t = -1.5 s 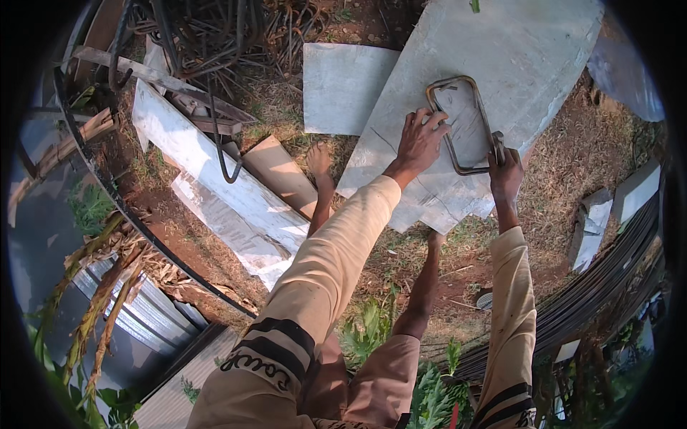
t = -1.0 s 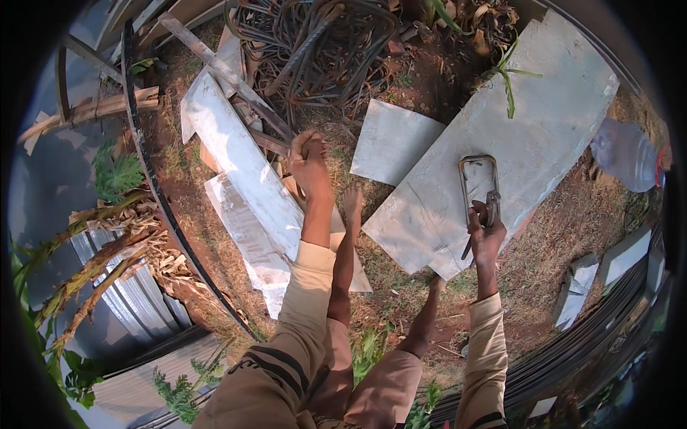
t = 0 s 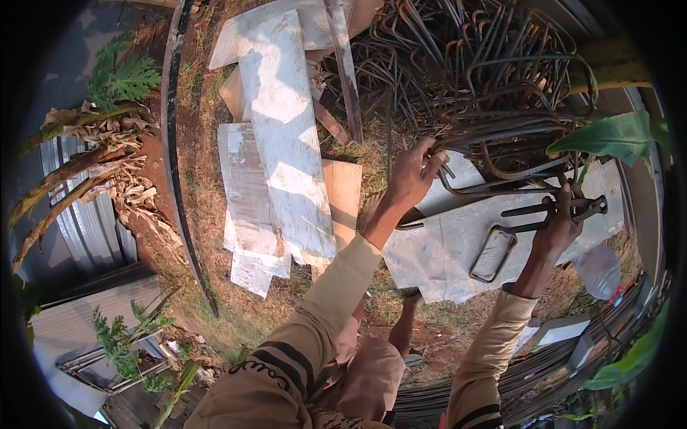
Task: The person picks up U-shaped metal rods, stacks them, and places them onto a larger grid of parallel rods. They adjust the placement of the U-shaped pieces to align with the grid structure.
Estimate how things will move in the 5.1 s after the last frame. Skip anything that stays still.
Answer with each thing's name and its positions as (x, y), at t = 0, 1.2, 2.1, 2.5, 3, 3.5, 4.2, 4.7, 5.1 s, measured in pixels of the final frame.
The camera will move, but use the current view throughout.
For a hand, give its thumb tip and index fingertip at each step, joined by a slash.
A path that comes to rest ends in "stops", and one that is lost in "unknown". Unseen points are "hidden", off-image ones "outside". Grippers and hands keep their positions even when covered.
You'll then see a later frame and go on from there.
metal pincers: (560, 212) (532, 312) (486, 310) (479, 292) (476, 307) (547, 190) (562, 165) (541, 184) (517, 180)
rectangular rebar stirrup: (502, 166) (490, 246) (489, 265) (490, 250) stops
bunch of rebar stirrups: hidden hidden hidden hidden hidden (508, 123) (504, 131) (500, 136) (501, 138)
left hand: (443, 154)/(443, 149) (418, 202)/(419, 184) (487, 238)/(490, 231) (494, 227)/(499, 218) (484, 234)/(486, 226) (444, 142)/(434, 119) (459, 156)/(454, 131) (437, 130)/(440, 97) (492, 125)/(476, 96)
right hand: (565, 184)/(568, 181) (529, 290)/(540, 283) (489, 301)/(494, 298) (483, 281)/(490, 278) (479, 297)/(484, 291) (543, 166)/(562, 154) (553, 137)/(571, 127) (538, 156)/(542, 151) (521, 151)/(525, 138)

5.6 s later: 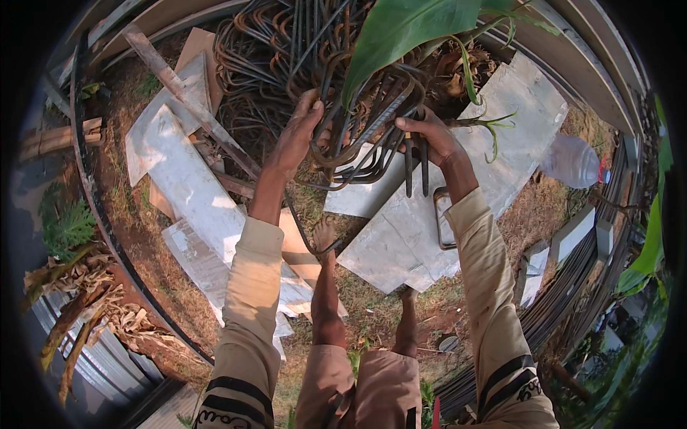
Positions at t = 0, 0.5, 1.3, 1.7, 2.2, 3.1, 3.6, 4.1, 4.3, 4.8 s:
metal pincers: (415, 148) (426, 163) (388, 199) (338, 213) (333, 276) (479, 245) (491, 188) (500, 210) stops
bunch of rebar stirrups: (363, 127) (366, 132) (352, 138) (293, 166) (276, 296) (378, 323) (396, 292) (402, 279) (396, 276) (392, 281)
left hand: (323, 100)/(332, 97) (324, 95)/(333, 93) (299, 104)/(318, 97) (214, 169)/(248, 145) (268, 362)/(265, 336) (392, 348)/(388, 332) (405, 301)/(399, 296) (416, 289)/(412, 282) (413, 288)/(410, 284) (389, 276)/(384, 268)
right hand: (395, 121)/(391, 107) (404, 119)/(407, 111) (341, 184)/(378, 154) (297, 214)/(328, 180) (305, 300)/(303, 270) (475, 234)/(480, 230) (488, 195)/(498, 175) (406, 307)/(414, 281) (412, 310)/(402, 282) (412, 328)/(411, 298)

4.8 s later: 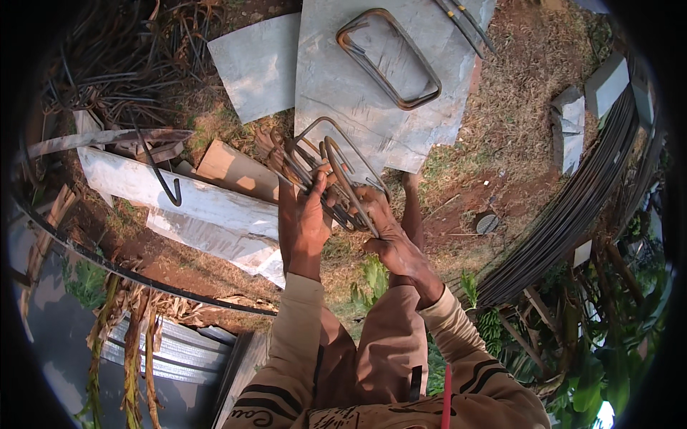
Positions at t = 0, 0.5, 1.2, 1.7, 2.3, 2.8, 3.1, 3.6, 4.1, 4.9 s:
bunch of rebar stirrups: (320, 184) (309, 188) (319, 177) (316, 179) (318, 184) (318, 179) (320, 178) (323, 176) (322, 168) (315, 182)
rectangular rebar stirrup: (350, 187) (401, 181) (395, 168) (403, 88) (393, 59) stops
left hand: (320, 176)/(315, 165) (315, 183)/(319, 177) (328, 178)/(333, 170) (309, 175)/(319, 173) (314, 182)/(325, 182) (315, 176)/(328, 171) (315, 176)/(325, 170) (316, 178)/(329, 169) (324, 179)/(327, 168) (319, 180)/(317, 173)
right hand: (369, 247)/(351, 204) (427, 241)/(410, 189) (397, 236)/(387, 189) (397, 134)/(428, 82) (380, 93)/(399, 51) (379, 92)/(395, 50) (379, 88)/(399, 47) (379, 91)/(403, 48) (353, 165)/(349, 160) (396, 193)/(384, 191)

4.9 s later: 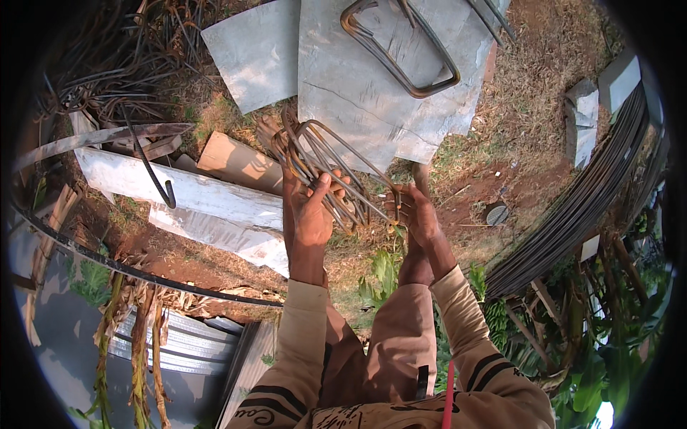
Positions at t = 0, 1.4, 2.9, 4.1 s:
bunch of rebar stirrups: (320, 177) (317, 189) (317, 166) (339, 180)
rectangular rebar stirrup: (348, 174) (432, 121) (399, 43) (399, 43)
left hand: (325, 175)/(322, 167) (319, 177)/(317, 172) (314, 172)/(326, 167) (350, 204)/(355, 200)
right hand: (408, 187)/(394, 184) (389, 127)/(402, 126) (341, 121)/(348, 118) (380, 142)/(382, 156)

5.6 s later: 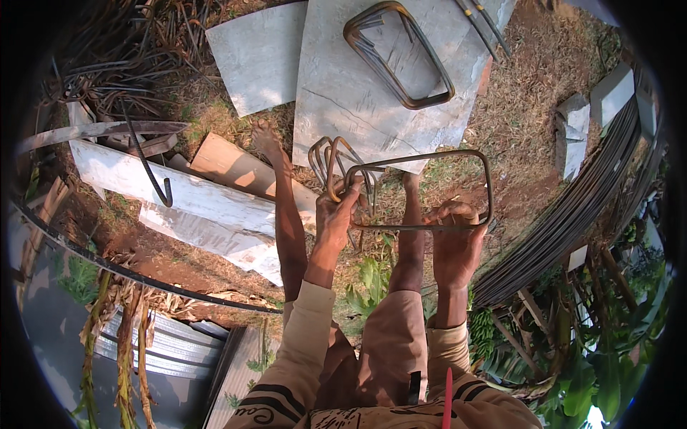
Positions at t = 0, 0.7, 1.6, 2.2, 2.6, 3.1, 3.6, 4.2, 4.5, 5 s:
bunch of rebar stirrups: (340, 178) (302, 176) (314, 184) (313, 180) (314, 178) (322, 154) (325, 165) (304, 167) (294, 176) (304, 202)
rectangular rebar stirrup: (419, 190) (394, 146) (402, 53) (400, 48) (399, 68) (440, 109) (437, 114) (376, 144) (385, 124) (384, 122)
left hand: (359, 184)/(361, 178) (310, 171)/(307, 162) (315, 183)/(321, 183) (320, 178)/(322, 178) (322, 176)/(323, 176) (333, 155)/(333, 151) (336, 169)/(336, 166) (301, 182)/(313, 179) (300, 198)/(307, 193) (317, 233)/(317, 224)
right hand: (490, 227)/(459, 204) (390, 183)/(431, 124) (376, 86)/(441, 54) (375, 85)/(441, 52) (377, 114)/(453, 68) (411, 191)/(409, 93) (417, 183)/(404, 99) (370, 179)/(395, 132) (376, 148)/(394, 111) (349, 157)/(339, 171)

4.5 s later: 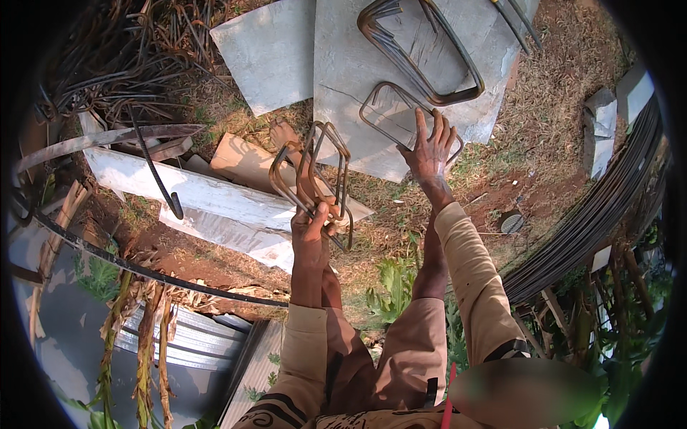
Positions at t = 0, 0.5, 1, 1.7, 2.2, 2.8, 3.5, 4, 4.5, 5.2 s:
bunch of rebar stirrups: (313, 180) (325, 207) (345, 230) (328, 215) (333, 211) (337, 189) (347, 122) (366, 95) stops
rectangular rebar stirrup: (410, 124) (409, 123) (409, 123) (409, 123) (409, 123) (409, 123) (409, 123) (409, 123) (409, 123) (406, 138)
rectangular rebar stirrup: hidden (343, 191) (388, 202) (417, 45) (412, 45) (416, 49) (414, 48) (413, 51) (412, 53) (419, 53)
left hand: (320, 204)/(328, 198) (338, 241)/(338, 231) (353, 255)/(362, 256) (334, 239)/(344, 239) (341, 235)/(350, 233) (344, 196)/(356, 196) (356, 95)/(356, 92) (386, 58)/(384, 60) (383, 63)/(382, 63) (377, 61)/(378, 60)
right hand: (401, 147)/(419, 108) (373, 157)/(362, 171) (391, 144)/(393, 144) (428, 11)/outside (417, 11)/outside (430, 19)/outside (435, 19)/(437, 1) (430, 17)/(433, 1) (451, 53)/(479, 27) (435, 153)/(436, 154)

